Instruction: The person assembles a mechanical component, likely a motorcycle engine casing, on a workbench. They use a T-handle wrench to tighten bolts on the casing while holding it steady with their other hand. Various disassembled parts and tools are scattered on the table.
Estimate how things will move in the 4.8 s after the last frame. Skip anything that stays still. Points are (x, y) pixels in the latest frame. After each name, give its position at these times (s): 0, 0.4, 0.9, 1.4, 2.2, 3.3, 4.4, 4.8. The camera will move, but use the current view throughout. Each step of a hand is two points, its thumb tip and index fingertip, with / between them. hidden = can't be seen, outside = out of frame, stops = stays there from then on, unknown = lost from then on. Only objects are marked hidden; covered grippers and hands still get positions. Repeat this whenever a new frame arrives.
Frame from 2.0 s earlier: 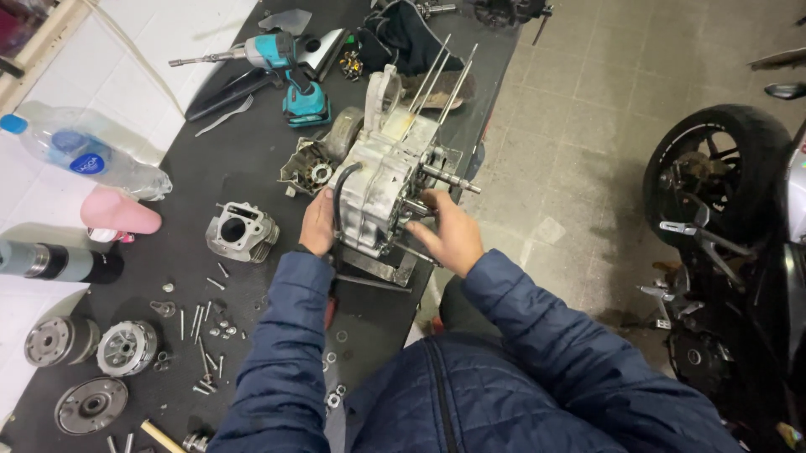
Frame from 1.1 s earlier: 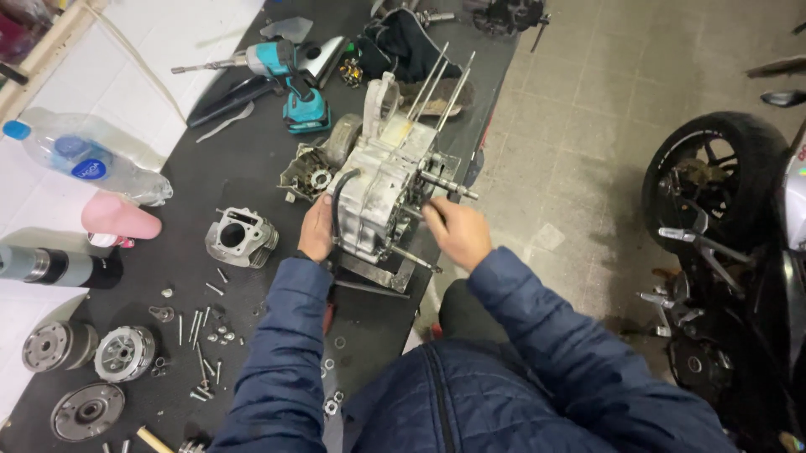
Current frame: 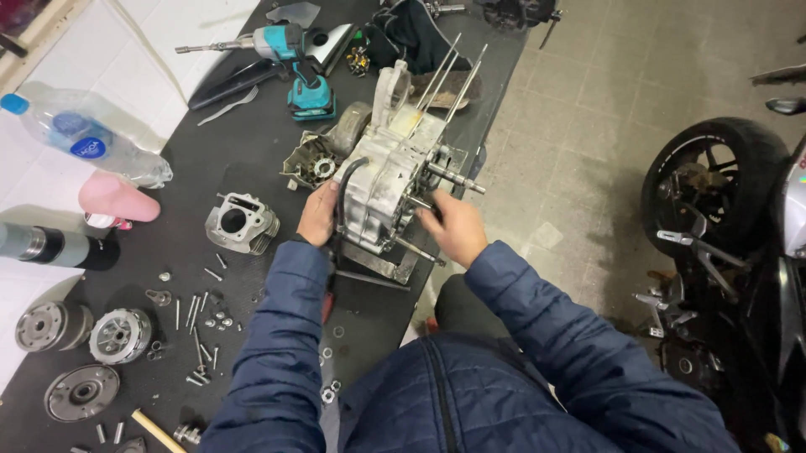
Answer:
red T-handle wrench: (327, 306) (327, 306) (327, 306) (327, 306) (327, 306) (304, 319) (430, 306) (433, 214)
left hand: (333, 182)/(350, 190) (333, 185)/(351, 179) (335, 185)/(352, 182) (335, 183)/(350, 182) (332, 184)/(342, 196) (303, 303)/(288, 300) (408, 336)/(405, 311) (307, 207)/(308, 194)
right hand: (421, 208)/(434, 208) (424, 201)/(427, 218) (428, 200)/(428, 222) (427, 202)/(429, 222) (421, 215)/(433, 211) (466, 252)/(465, 260) (413, 329)/(395, 298) (432, 220)/(429, 201)

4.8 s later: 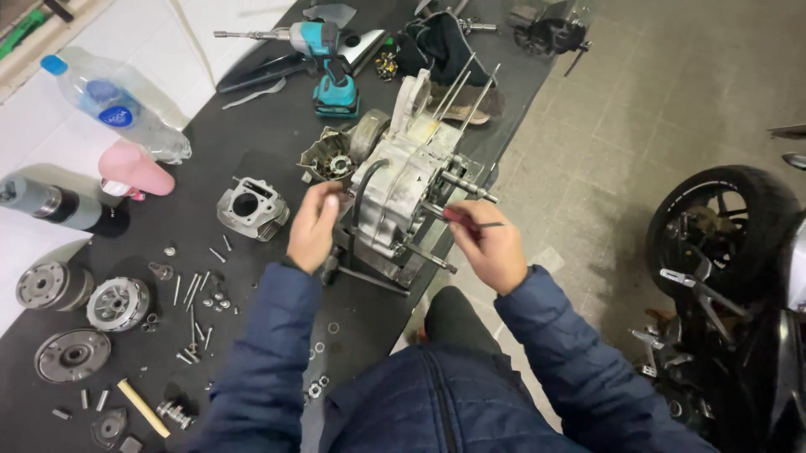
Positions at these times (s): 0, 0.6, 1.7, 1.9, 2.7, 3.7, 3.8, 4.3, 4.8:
red T-handle wrench: (458, 219) (448, 227) (445, 210) (462, 227) (350, 328) (336, 319) stops
left hand: (331, 197)/(333, 184) (352, 189)/(360, 182) (354, 188)/(363, 186) (349, 186)/(357, 186) (350, 184)/(363, 183) (341, 178)/(355, 185) (343, 181)/(356, 187) (350, 180)/(366, 184) (351, 179)/(367, 188)
right hand: (455, 226)/(454, 207) (443, 223)/(439, 205) (436, 216)/(440, 198) (443, 250)/(448, 232) (355, 342)/(344, 328) (437, 198)/(430, 222) (433, 209)/(435, 223) (448, 203)/(439, 231) (434, 213)/(433, 211)

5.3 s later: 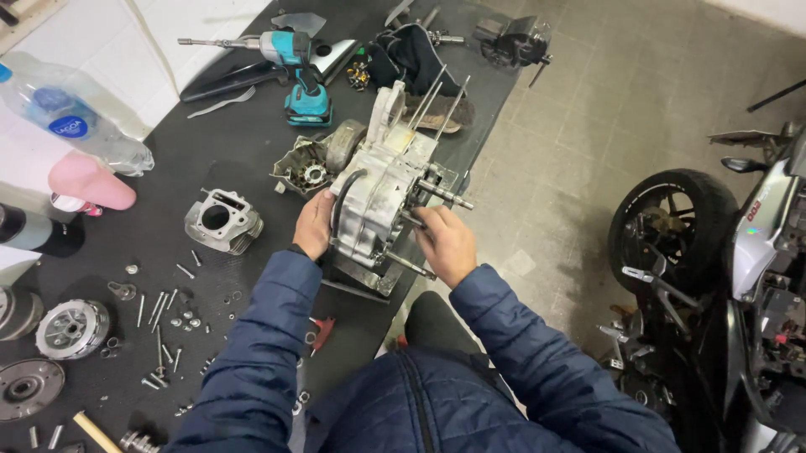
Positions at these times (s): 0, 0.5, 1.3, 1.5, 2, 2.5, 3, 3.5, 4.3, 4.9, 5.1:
red T-handle wrench: (322, 331) (322, 331) (322, 331) (322, 331) (322, 331) (316, 338) (377, 342) (435, 226) (423, 244) (426, 229) (422, 244)
left hand: (328, 192)/(345, 196) (326, 192)/(342, 190) (329, 192)/(346, 196) (328, 189)/(345, 197) (319, 206)/(324, 210) (303, 329)/(309, 320) (347, 335)/(366, 315) (310, 200)/(323, 195) (329, 202)/(332, 200) stops
right hand: (416, 226)/(420, 216) (417, 221)/(422, 221) (417, 224)/(425, 226) (425, 210)/(423, 238) (441, 221)/(428, 246) (477, 253)/(462, 269) (397, 349)/(376, 331) (430, 236)/(429, 213) (418, 235)/(408, 219) (412, 230)/(416, 212) (408, 238)/(411, 212)

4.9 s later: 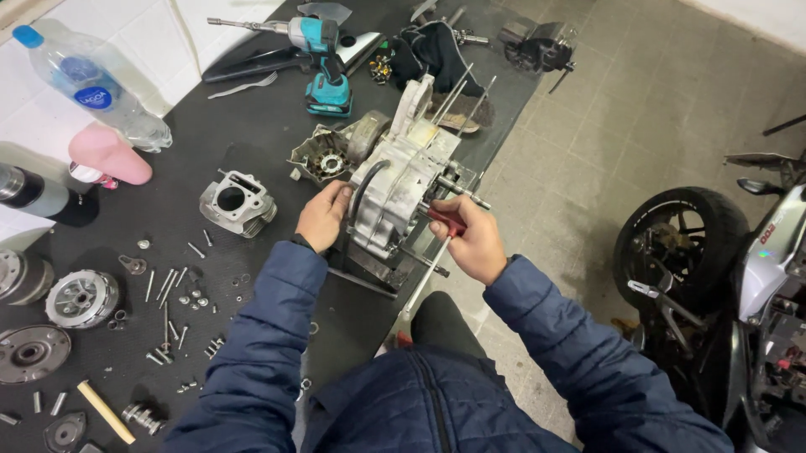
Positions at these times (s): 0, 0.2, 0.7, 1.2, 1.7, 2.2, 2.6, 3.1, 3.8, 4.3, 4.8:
red T-handle wrench: (450, 224) (446, 238) (445, 236) (443, 214) (451, 224) (446, 219) (446, 220) (476, 232) (478, 236) (458, 223) (456, 222)
right hand: (432, 225)/(437, 208) (429, 232)/(434, 206) (428, 226)/(435, 210) (432, 219)/(440, 205) (441, 246)/(438, 207) (445, 233)/(445, 226) (445, 232)/(436, 230) (492, 232)/(467, 235) (482, 234)/(465, 229) (453, 222)/(449, 217) (451, 219)/(447, 215)

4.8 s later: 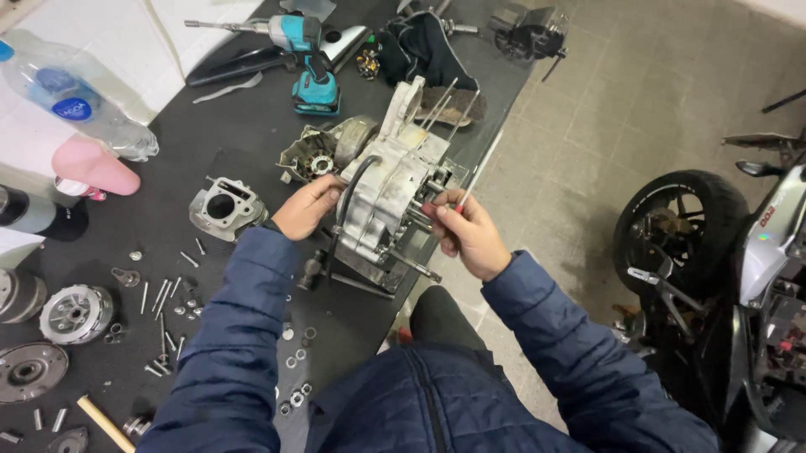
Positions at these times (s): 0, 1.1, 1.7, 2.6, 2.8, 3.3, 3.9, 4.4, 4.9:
red T-handle wrench: (448, 211) (443, 213) (446, 212) (437, 218) (433, 224) (457, 222) (322, 318) (309, 308) (309, 308)
right hand: (444, 209)/(440, 205) (436, 214)/(435, 200) (435, 218)/(432, 200) (430, 227)/(424, 213) (429, 225)/(421, 211) (452, 236)/(441, 223) (359, 350)/(342, 322) (424, 212)/(432, 216) (426, 207)/(426, 226)

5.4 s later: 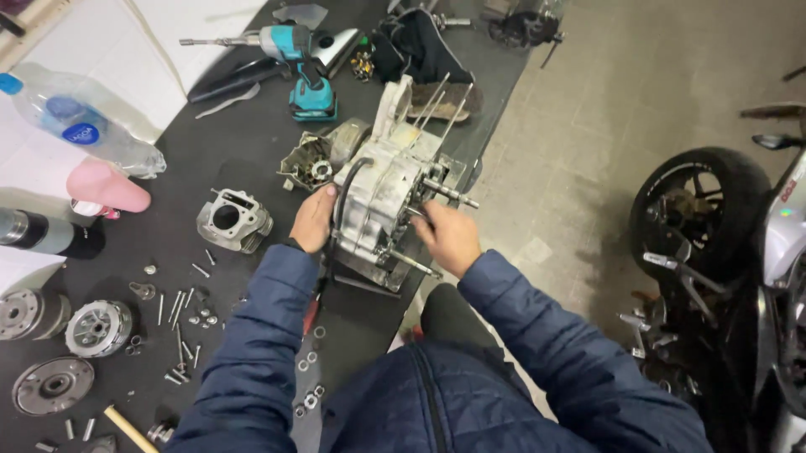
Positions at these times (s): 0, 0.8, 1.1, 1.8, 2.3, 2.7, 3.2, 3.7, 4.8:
left hand: (332, 185)/(343, 196) (332, 182)/(343, 196) (332, 183)/(342, 198) (332, 183)/(339, 194) (331, 184)/(343, 196) (330, 183)/(342, 188) (330, 184)/(346, 188) (329, 183)/(340, 191) (292, 307)/(291, 299)

